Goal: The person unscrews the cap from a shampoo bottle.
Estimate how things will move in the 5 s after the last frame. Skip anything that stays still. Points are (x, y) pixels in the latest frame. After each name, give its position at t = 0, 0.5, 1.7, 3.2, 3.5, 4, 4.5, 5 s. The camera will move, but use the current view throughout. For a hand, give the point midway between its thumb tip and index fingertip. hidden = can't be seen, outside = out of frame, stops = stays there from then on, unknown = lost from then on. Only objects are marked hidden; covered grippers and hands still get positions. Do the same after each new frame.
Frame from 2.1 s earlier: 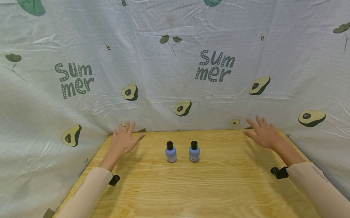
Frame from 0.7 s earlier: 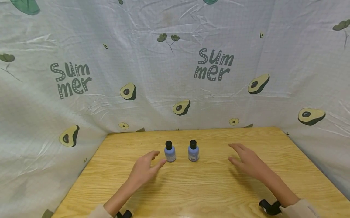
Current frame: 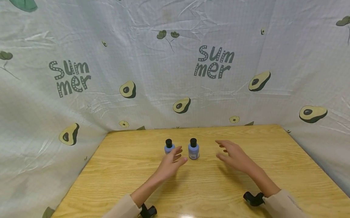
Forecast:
light blue shampoo bottle with black cap: (194, 150) (194, 150) (193, 158) (191, 161) stops
left hand: (182, 151) (191, 147) (193, 155) (192, 161) stops
right hand: (214, 147) (207, 144) (203, 145) (194, 154) (194, 155) (194, 156) stops

